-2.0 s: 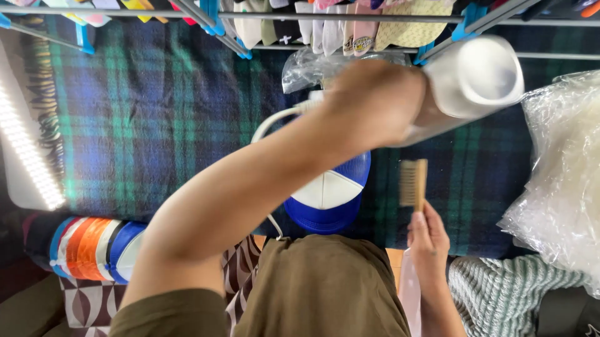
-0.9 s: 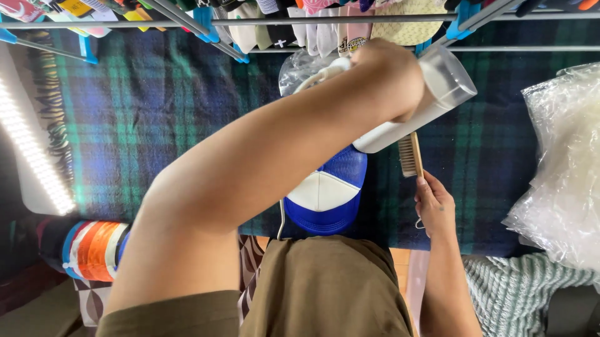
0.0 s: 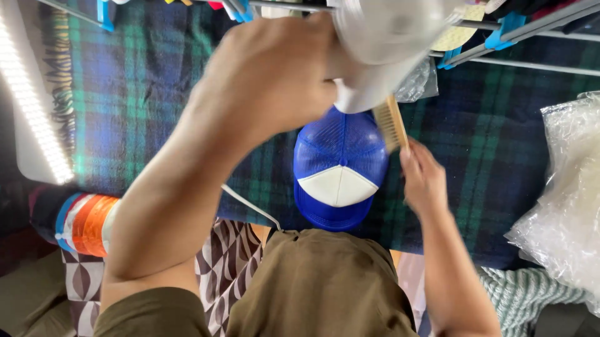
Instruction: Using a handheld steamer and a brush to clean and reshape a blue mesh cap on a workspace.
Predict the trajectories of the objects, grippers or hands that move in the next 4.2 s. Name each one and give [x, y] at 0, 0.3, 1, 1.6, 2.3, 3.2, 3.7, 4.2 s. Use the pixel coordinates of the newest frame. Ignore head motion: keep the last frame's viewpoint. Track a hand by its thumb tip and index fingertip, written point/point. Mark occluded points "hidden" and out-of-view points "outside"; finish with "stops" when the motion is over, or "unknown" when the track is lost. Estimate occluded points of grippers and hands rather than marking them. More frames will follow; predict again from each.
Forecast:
white handheld steamer: [377, 51] [332, 116] [378, 121] [259, 102] [277, 112] [273, 73] [259, 125] [256, 147]
wooden brush: [393, 126] [415, 120] [418, 163] [365, 163] [370, 71] [417, 134] [416, 132] [417, 137]
left hand: [319, 82]/[319, 44] [294, 149]/[283, 125] [318, 141]/[325, 121] [243, 132]/[247, 126] [257, 152]/[252, 134] [255, 99]/[248, 101] [249, 164]/[248, 150] [252, 180]/[239, 192]
right hand: [405, 151]/[405, 139] [425, 146]/[422, 135] [425, 184]/[427, 176] [394, 189]/[393, 168] [392, 88]/[395, 79] [433, 158]/[434, 149] [434, 160]/[437, 148] [433, 166]/[435, 153]

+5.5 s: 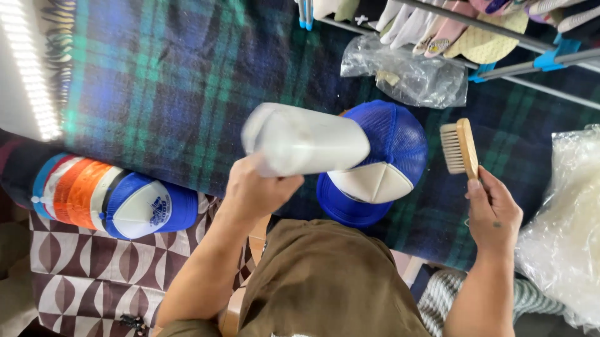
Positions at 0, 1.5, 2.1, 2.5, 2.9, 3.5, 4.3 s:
white handheld steamer: [305, 140] [370, 112] [408, 59] [315, 81] [272, 137] [390, 108] [418, 109]
wooden brush: [461, 150] [456, 117] [471, 150] [460, 143] [354, 108] [450, 123] [449, 143]
left hand: [292, 174]/[276, 173] [335, 140]/[316, 125] [372, 83]/[369, 68] [299, 107]/[297, 105] [267, 159]/[261, 157] [346, 139]/[336, 121] [369, 131]/[356, 115]
right hand: [475, 182]/[480, 168] [478, 145]/[479, 132] [484, 177]/[484, 169] [483, 177]/[488, 157] [385, 113]/[380, 113] [459, 154]/[454, 150] [456, 164]/[452, 154]

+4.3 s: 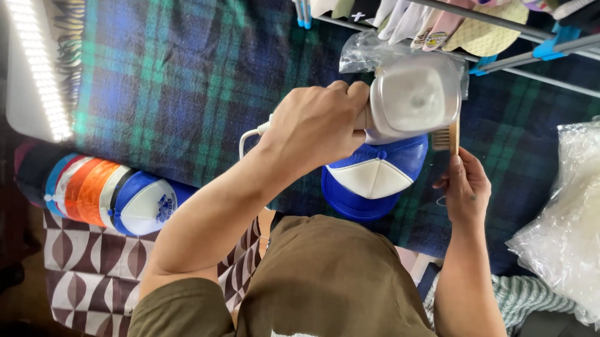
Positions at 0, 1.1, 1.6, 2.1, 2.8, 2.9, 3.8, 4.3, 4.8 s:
white handheld steamer: [411, 99] [291, 115] [287, 126] [283, 143] [242, 140] [248, 141] [423, 105] [341, 59] [281, 96]
wooden brush: [448, 137] [447, 126] [469, 114] [382, 76] [366, 138] [374, 103] [408, 100] [428, 97] [419, 107]
blue and white mesh cap: [372, 170] [367, 157] [370, 157] [369, 161] [363, 163] stops
left hand: [362, 122]/[350, 107] [301, 143]/[304, 124] [300, 150]/[300, 133] [299, 160]/[295, 159] [265, 163]/[256, 152] [264, 167]/[258, 154] [361, 133]/[359, 108] [315, 83]/[309, 83] [275, 120]/[274, 115]
right hand: [455, 158]/[452, 148] [427, 143]/[420, 137] [435, 130]/[439, 124] [380, 103]/[404, 108] [391, 162]/[396, 141] [398, 123]/[414, 103] [425, 119]/[427, 124] [425, 121]/[422, 127] [439, 139]/[451, 105]

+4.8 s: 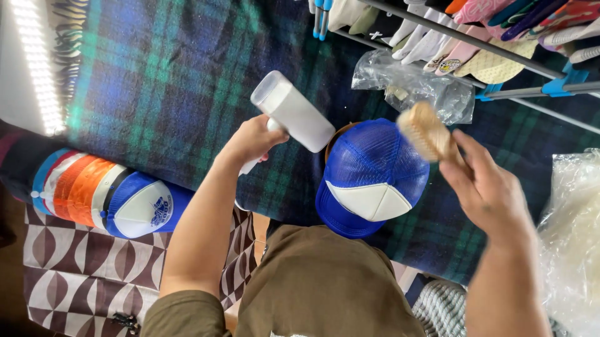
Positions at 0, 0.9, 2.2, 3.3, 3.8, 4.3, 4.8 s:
white handheld steamer: [292, 113] [432, 129] [291, 156] [300, 143] [443, 146] [473, 156] [433, 157]
wooden brush: [429, 136] hidden [442, 130] [439, 131] [443, 125] [447, 120] [450, 115]
left hand: [285, 137]/[282, 131] [376, 158]/[371, 136] [293, 180]/[290, 178] [290, 172]/[271, 168] [383, 165]/[383, 140] [408, 162]/[416, 135] [371, 171]/[373, 143]
right hand: [448, 169]/[460, 137] [459, 149]/[444, 153] [421, 155]/[452, 138] [423, 158]/[451, 142] [431, 161]/[445, 151] [424, 156]/[427, 148] [432, 164]/[445, 154]

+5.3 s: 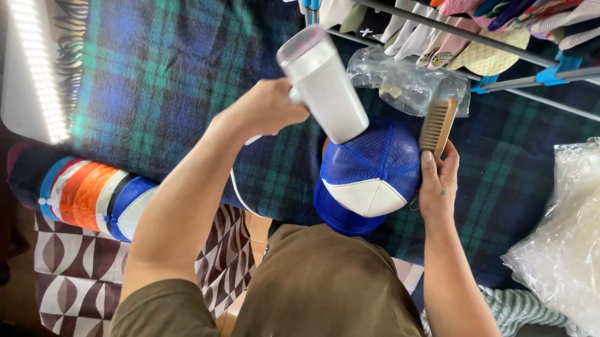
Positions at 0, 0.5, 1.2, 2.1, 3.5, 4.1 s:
white handheld steamer: [323, 87] [408, 95] [271, 122] [446, 119] [251, 163] [358, 208]
wooden brush: [439, 129] [443, 132] [387, 153] [440, 157] [344, 138] [412, 127]
left hand: [304, 118]/[295, 117] [362, 123]/[361, 100] [263, 147]/[262, 140] [389, 148]/[382, 122] [256, 172]/[248, 171] [321, 227]/[321, 202]
right hand: [428, 152]/[444, 140] [430, 153]/[440, 143] [410, 177]/[404, 142] [417, 156]/[444, 141] [388, 143]/[382, 121] [398, 158]/[422, 148]

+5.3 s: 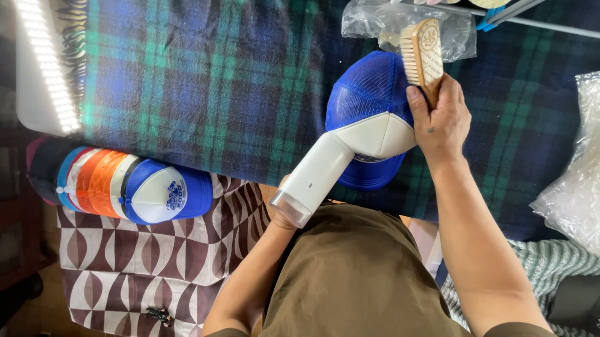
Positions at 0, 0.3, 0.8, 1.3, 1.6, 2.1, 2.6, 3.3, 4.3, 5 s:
white handheld steamer: [313, 180] [321, 176] [386, 142] [320, 182] [326, 183] [363, 155] [314, 180] [404, 181] [427, 172] [442, 172]
wooden brush: [424, 58] [426, 56] [423, 36] [422, 35] [421, 38] [422, 37] [427, 39] hidden [444, 130] [444, 130]
left hand: [328, 169]/[321, 158] [340, 163]/[334, 149] [360, 169]/[339, 154] [335, 175]/[324, 151] [341, 175]/[335, 148] [330, 171]/[326, 164] [342, 184]/[323, 159] [391, 222]/[389, 191] [393, 65]/[407, 54] [394, 61]/[406, 51]
right hand: [408, 88]/[437, 76] [409, 88]/[438, 75] [407, 72]/[436, 69] [408, 72]/[437, 64] [406, 72]/[433, 66] [407, 72]/[436, 63] [413, 72]/[441, 63] [423, 212]/[432, 197] [411, 204]/[461, 202] [419, 199]/[432, 201]

